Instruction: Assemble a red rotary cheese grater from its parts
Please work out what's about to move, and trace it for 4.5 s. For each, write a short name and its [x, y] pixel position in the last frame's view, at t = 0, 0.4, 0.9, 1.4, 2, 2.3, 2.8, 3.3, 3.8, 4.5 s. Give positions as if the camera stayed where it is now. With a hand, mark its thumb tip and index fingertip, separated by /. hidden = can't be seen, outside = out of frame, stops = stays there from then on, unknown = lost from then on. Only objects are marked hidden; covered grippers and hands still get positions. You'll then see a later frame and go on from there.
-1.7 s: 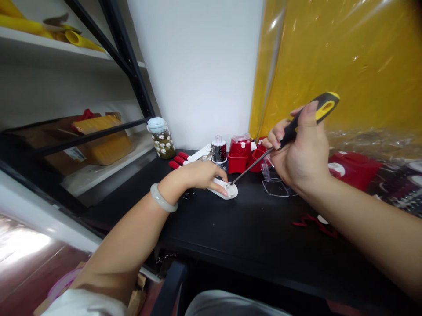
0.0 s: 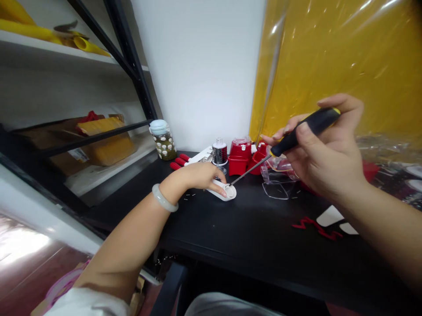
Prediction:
black and yellow screwdriver: [276, 151] [272, 151] [274, 153] [277, 158] [277, 157] [279, 160] stops
right hand: [297, 127]/[325, 109] [295, 148]/[301, 110] [317, 123]/[296, 106] [312, 130]/[306, 134] [314, 131]/[306, 122] [308, 136]/[306, 137] [306, 136]/[308, 136] [305, 134]/[309, 140] [301, 137]/[315, 143] [303, 137]/[317, 144]

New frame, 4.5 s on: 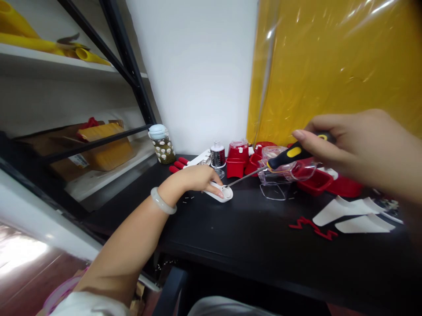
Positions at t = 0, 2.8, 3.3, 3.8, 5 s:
right hand: [292, 141]/[307, 146] [299, 161]/[296, 141] [290, 143]/[302, 141] [298, 156]/[298, 146] [290, 145]/[295, 137]

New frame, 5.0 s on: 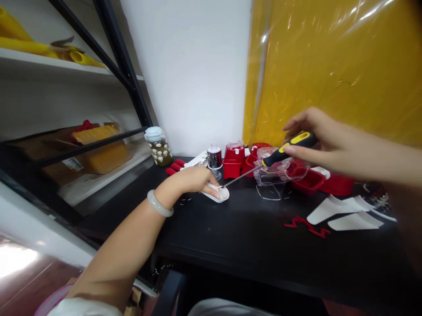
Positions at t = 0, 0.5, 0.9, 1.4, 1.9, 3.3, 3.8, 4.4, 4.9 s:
right hand: [283, 146]/[288, 139] [283, 151]/[291, 148] unknown

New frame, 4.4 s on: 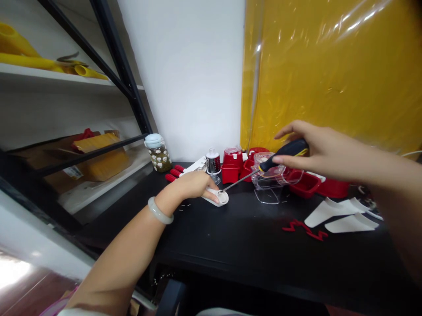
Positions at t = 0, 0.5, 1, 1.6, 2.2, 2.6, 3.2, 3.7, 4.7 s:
black and yellow screwdriver: [264, 167] [264, 167] [294, 141] [268, 190] [258, 222] [253, 226] stops
white plastic crank handle: [215, 196] [216, 196] [216, 196] [191, 166] [196, 170] [198, 173] [199, 175] [202, 178] [207, 183]
left hand: [219, 203]/[217, 197] [219, 204]/[217, 197] [221, 205]/[218, 197] [199, 171]/[194, 167] [202, 180]/[197, 169] [203, 184]/[199, 172] [204, 185]/[200, 174] [206, 190]/[201, 178] [210, 196]/[210, 187]
right hand: [276, 159]/[279, 147] [268, 155]/[280, 153] [317, 112]/[323, 123] [290, 201]/[283, 186] [285, 235]/[273, 219] [273, 235]/[262, 226] [232, 209]/[230, 210] [221, 195]/[220, 196] [228, 193]/[228, 196]

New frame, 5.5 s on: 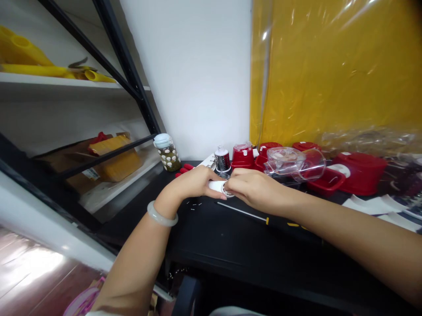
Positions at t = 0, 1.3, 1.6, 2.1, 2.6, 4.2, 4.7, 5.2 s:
black and yellow screwdriver: [270, 222] [270, 222] [270, 222] [270, 222] [270, 222] [270, 222] [279, 221] hidden
white plastic crank handle: [217, 186] [216, 187] [216, 186] [216, 181] [218, 180] [219, 176] [222, 180] [227, 189]
left hand: [226, 200]/[224, 192] [222, 199]/[213, 198] [228, 199]/[219, 196] [228, 194]/[220, 188] [229, 192]/[221, 186] [227, 186]/[219, 182] [229, 191]/[222, 186] [232, 200]/[222, 194]
right hand: [230, 190]/[229, 194] [229, 199]/[221, 197] [231, 194]/[221, 189] [232, 189]/[225, 189] [230, 186]/[230, 189] [264, 211]/[273, 205] [305, 230]/[306, 231] unknown

